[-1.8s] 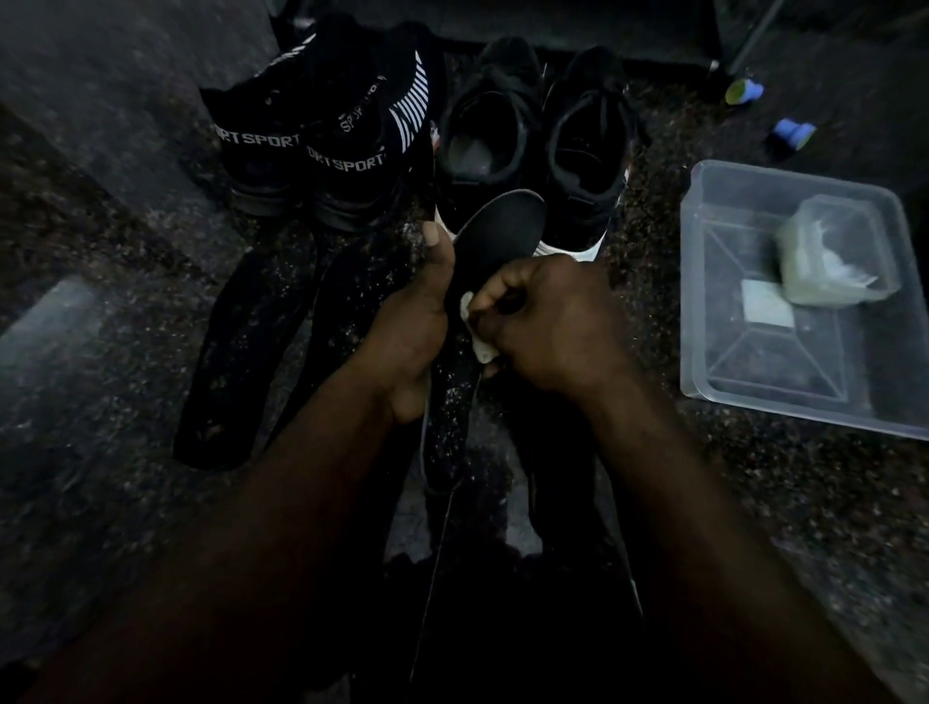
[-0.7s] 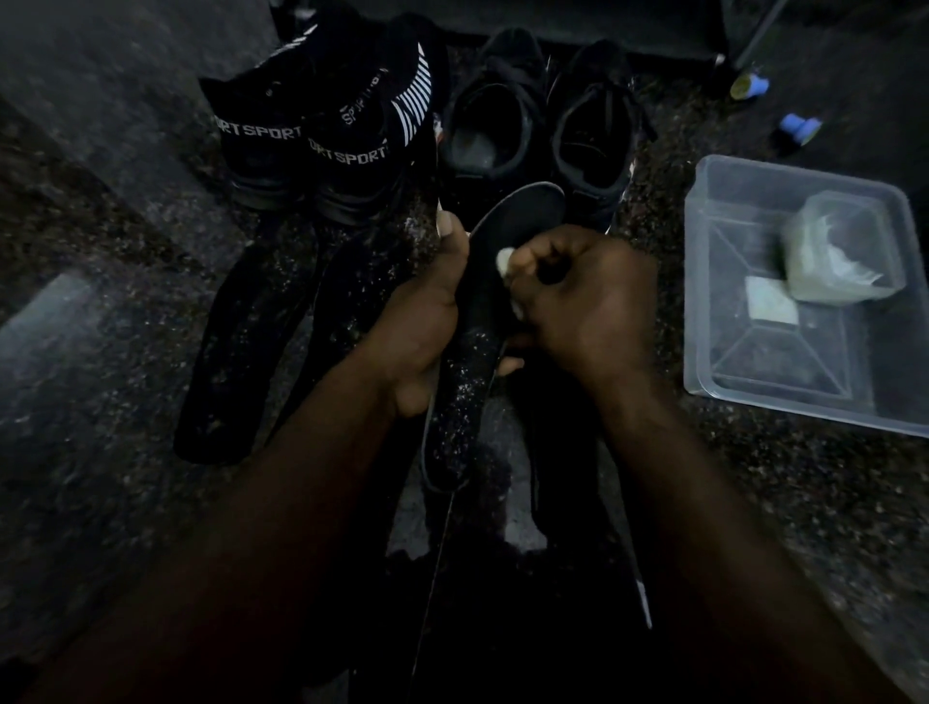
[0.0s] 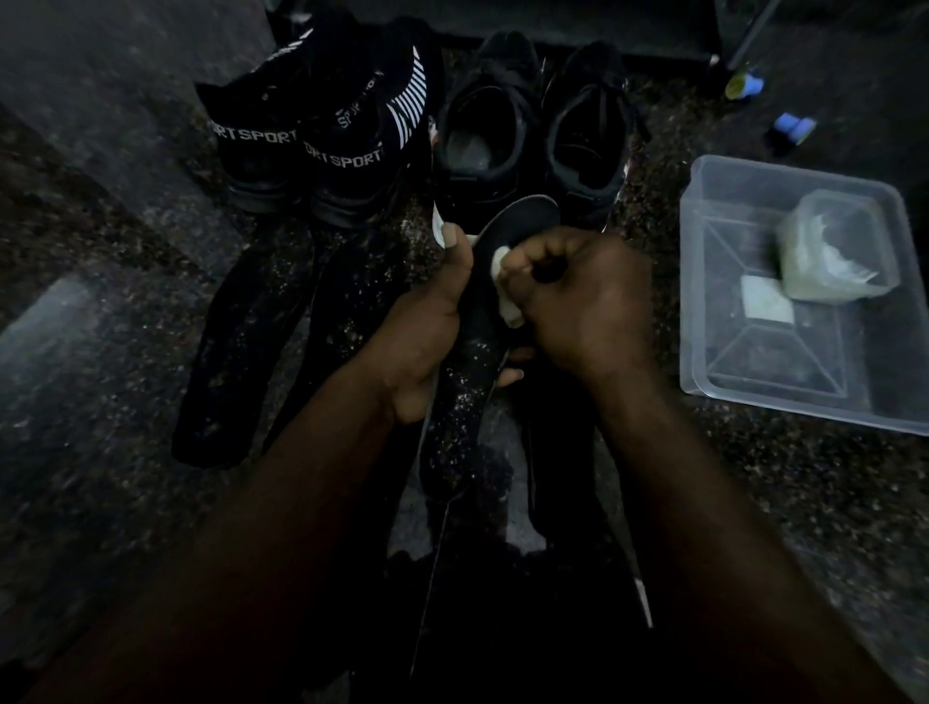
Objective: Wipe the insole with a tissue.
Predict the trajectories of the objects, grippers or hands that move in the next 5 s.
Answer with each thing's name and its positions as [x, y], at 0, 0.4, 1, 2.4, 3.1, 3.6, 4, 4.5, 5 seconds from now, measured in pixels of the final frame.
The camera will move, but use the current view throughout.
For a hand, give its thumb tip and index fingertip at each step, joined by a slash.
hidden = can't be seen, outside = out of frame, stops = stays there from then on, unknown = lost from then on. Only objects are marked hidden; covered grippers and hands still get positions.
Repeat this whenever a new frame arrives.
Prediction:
black insole with pale edge: [476, 334] [472, 320] [452, 297] [448, 300] [444, 296] [450, 294] [429, 292] [445, 282] [445, 272]
crumpled white tissue: [504, 286] [499, 288] [462, 336] [468, 307] [456, 307] [480, 294] [483, 300] [470, 295] [451, 298]
left hand: [465, 229]/[525, 292] [438, 216]/[511, 282] [398, 210]/[495, 252] [388, 206]/[490, 258] [380, 210]/[481, 258] [383, 203]/[483, 258] [378, 201]/[512, 244] [415, 215]/[521, 265] [392, 213]/[507, 262]
right hand: [506, 255]/[508, 270] [493, 257]/[504, 281] [454, 309]/[460, 315] [462, 289]/[474, 299] [450, 292]/[462, 310] [478, 283]/[489, 291] [479, 282]/[480, 278] [472, 281]/[487, 279] [442, 279]/[452, 286]

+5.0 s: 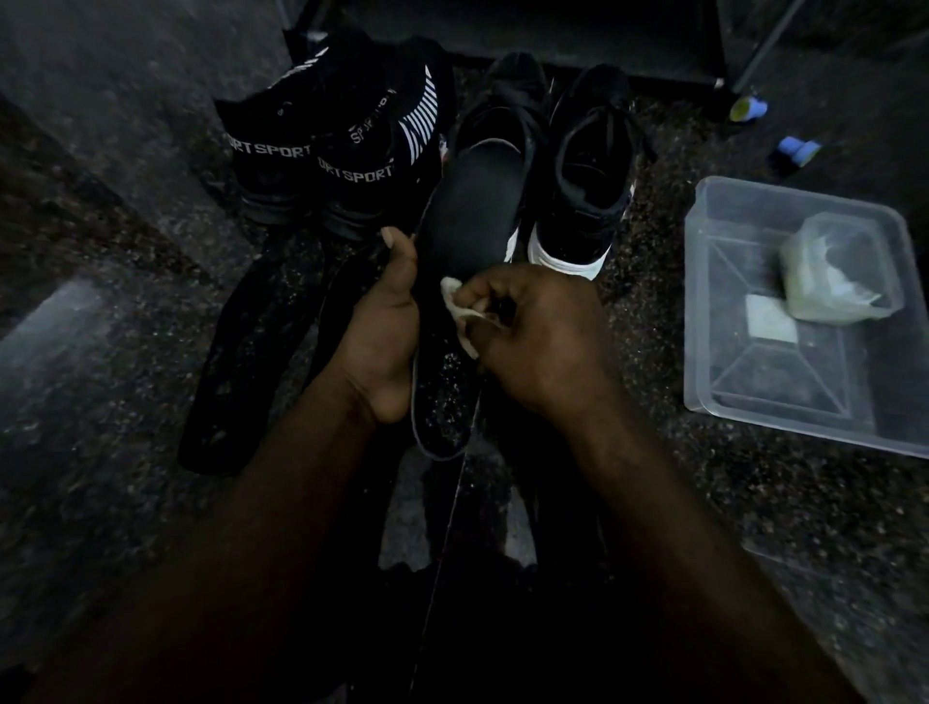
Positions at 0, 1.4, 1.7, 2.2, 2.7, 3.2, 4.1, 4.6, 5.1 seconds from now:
black insole with pale edge: [453, 286] [452, 308] [438, 331] [445, 277] [421, 264] [408, 254] [403, 219] [478, 219] [459, 211]
crumpled white tissue: [459, 312] [440, 387] [449, 319] [423, 319] [397, 328] [383, 361] [422, 338] [459, 301] [437, 293]
left hand: [402, 228]/[514, 277] [421, 242]/[492, 293] [433, 230]/[510, 285] [412, 216]/[479, 278] [366, 194]/[479, 243] [346, 180]/[454, 226] [337, 183]/[453, 197] [425, 218]/[520, 254] [412, 214]/[512, 257]
right hand: [450, 294]/[460, 301] [434, 358]/[427, 357] [444, 303]/[448, 320] [421, 304]/[428, 317] [405, 318]/[406, 326] [387, 351]/[384, 349] [414, 319]/[420, 315] [464, 279]/[461, 279] [445, 307]/[436, 279]

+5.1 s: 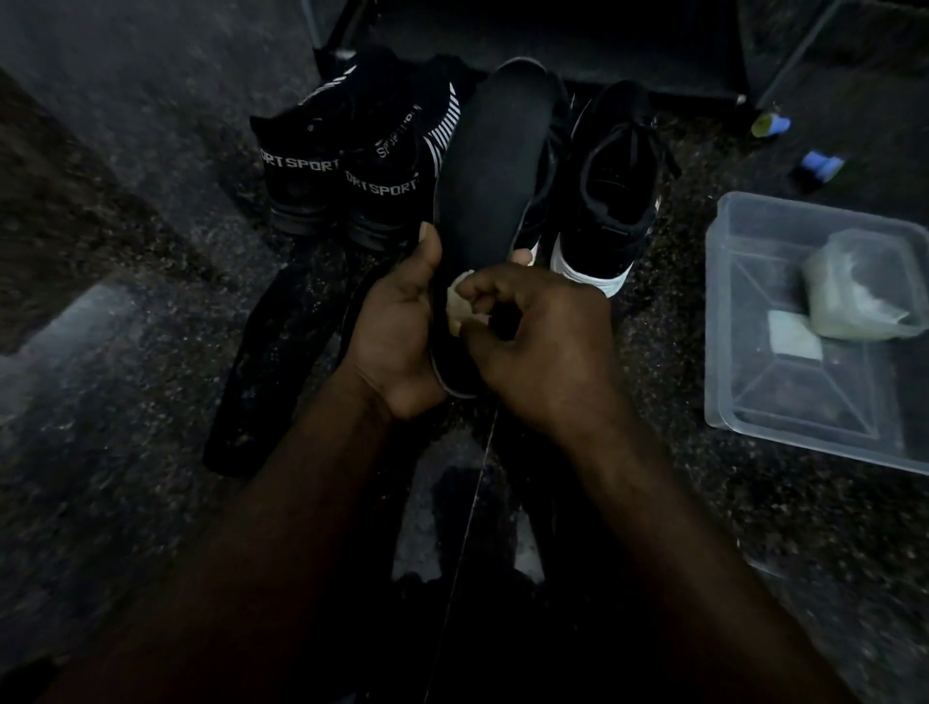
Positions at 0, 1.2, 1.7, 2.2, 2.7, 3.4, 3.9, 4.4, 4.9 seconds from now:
black insole with pale edge: [483, 225] [535, 300] [547, 310] [542, 306] [531, 268] [512, 317] [528, 323] [526, 324] [533, 319]
crumpled white tissue: [460, 305] [571, 244] [621, 243] [630, 239] [481, 325] [502, 307] [555, 260] [559, 259] [611, 263]
left hand: [437, 228]/[533, 270] [514, 263]/[569, 323] [520, 267]/[564, 338] [503, 259]/[551, 311] [470, 236]/[542, 293] [497, 258]/[546, 309] [515, 285]/[543, 329] [505, 279]/[539, 293] [503, 275]/[538, 332]
right hand: [468, 318]/[460, 291] [579, 255]/[577, 232] [628, 243]/[633, 241] [635, 240]/[638, 236] [504, 336]/[489, 331] [514, 311]/[509, 309] [569, 260]/[566, 259] [576, 260]/[570, 250] [621, 255]/[616, 254]

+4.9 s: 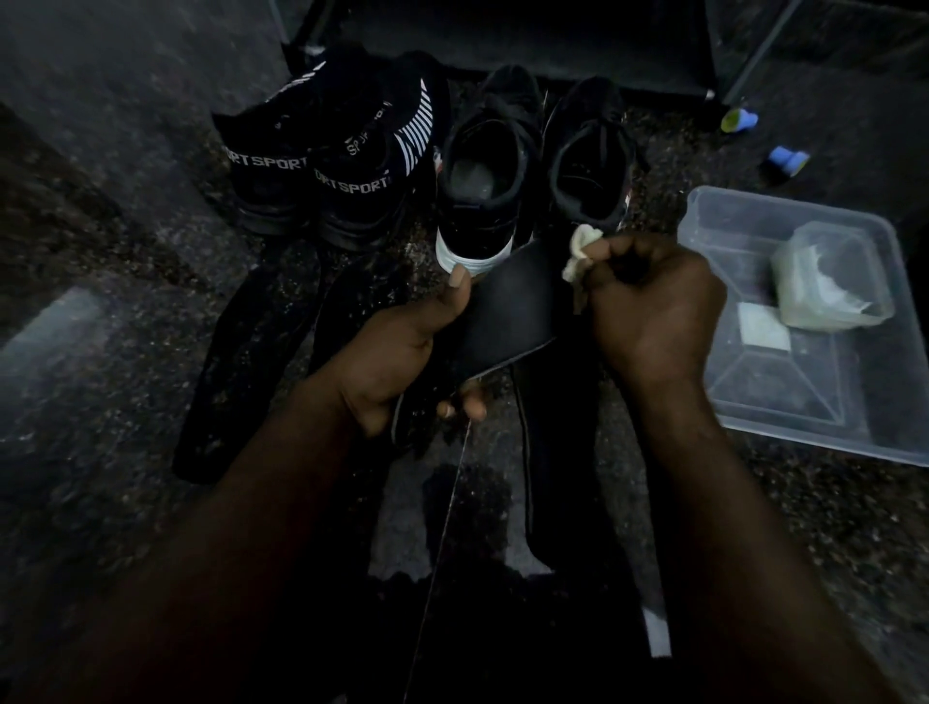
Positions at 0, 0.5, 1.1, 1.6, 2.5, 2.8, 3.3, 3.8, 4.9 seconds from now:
black insole with pale edge: [504, 316] [471, 265] [481, 254] [438, 245] [512, 189] [487, 193] [526, 202] [536, 211] [558, 224]
crumpled white tissue: [581, 258] [538, 251] [462, 304] [427, 377] [479, 290] [444, 337] [443, 329] [480, 289] [492, 288]
left hand: [471, 273]/[510, 329] [418, 243]/[504, 273] [452, 251]/[531, 296] [382, 220]/[485, 246] [450, 242]/[521, 275] [431, 239]/[501, 270] [451, 252]/[511, 294] [462, 259]/[524, 284] [477, 275]/[517, 288]
right hand: [591, 250]/[586, 249] [554, 247]/[549, 241] [474, 309]/[467, 302] [431, 375]/[427, 361] [489, 281]/[481, 257] [454, 335]/[444, 314] [455, 330]/[439, 310] [495, 287]/[486, 276] [521, 262]/[509, 255]

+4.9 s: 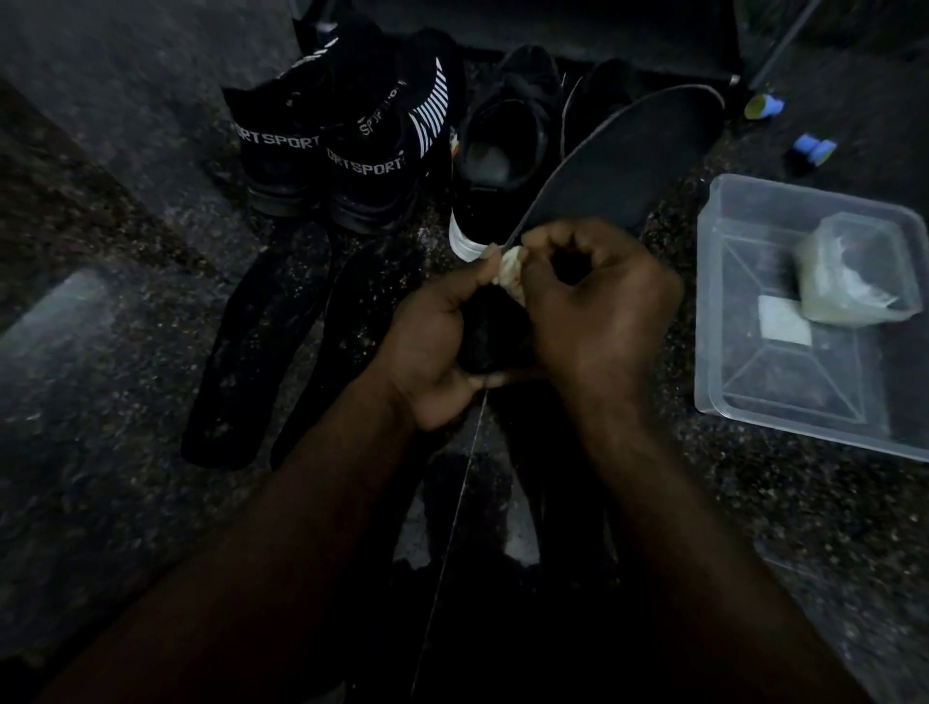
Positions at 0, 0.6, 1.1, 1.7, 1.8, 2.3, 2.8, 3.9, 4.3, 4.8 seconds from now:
black insole with pale edge: [581, 208] [497, 187] [530, 204] [545, 202] [532, 201] [567, 203] [538, 215] [518, 211] [513, 215] [498, 196]
crumpled white tissue: [511, 273] [438, 316] [591, 209] [516, 245] [479, 282] [530, 254] [475, 343] [502, 254] [469, 356] [469, 311]
left hand: [495, 260]/[535, 274] [437, 227]/[493, 252] [479, 249]/[525, 255] [482, 249]/[531, 262] [471, 248]/[523, 270] [492, 266]/[524, 255] [485, 254]/[514, 250] [468, 250]/[520, 256] [455, 252]/[514, 265] [446, 235]/[510, 246]
right hand: [541, 247]/[529, 239] [443, 323]/[435, 307] [615, 211]/[617, 182] [521, 263]/[517, 267] [481, 301]/[476, 300] [535, 248]/[537, 246] [476, 309]/[473, 309] [514, 278]/[503, 259] [465, 336]/[465, 347] [464, 301]/[482, 327]

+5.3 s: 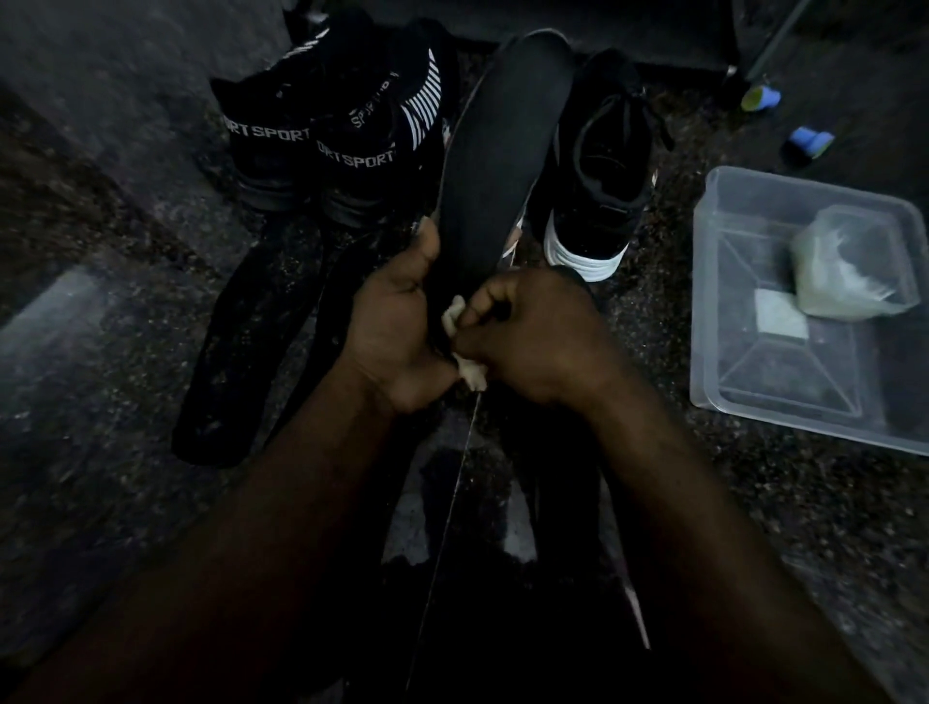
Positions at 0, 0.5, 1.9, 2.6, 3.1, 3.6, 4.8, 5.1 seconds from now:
black insole with pale edge: [486, 189] [506, 184] [520, 213] [519, 220] [498, 238] [511, 246] [461, 396] [461, 396]
crumpled white tissue: [463, 345] [442, 287] [490, 278] [491, 277] [536, 260] [456, 354] [488, 356] [486, 352]
dusty black insole: [332, 314] [332, 314] [332, 314] [332, 314] [332, 314] [332, 314] [345, 373] [341, 385]
left hand: [439, 227]/[516, 239] [456, 244]/[508, 242] [462, 254]/[518, 268] [470, 257]/[518, 265] [447, 246]/[504, 260] [457, 264]/[476, 250] [381, 311]/[325, 264] [374, 308]/[363, 302]
right hand: [458, 331]/[466, 338] [442, 291]/[441, 290] [492, 298]/[480, 297] [493, 271]/[486, 267] [557, 241]/[552, 238] [464, 329]/[473, 339] [501, 345]/[491, 346] [498, 341]/[484, 345]

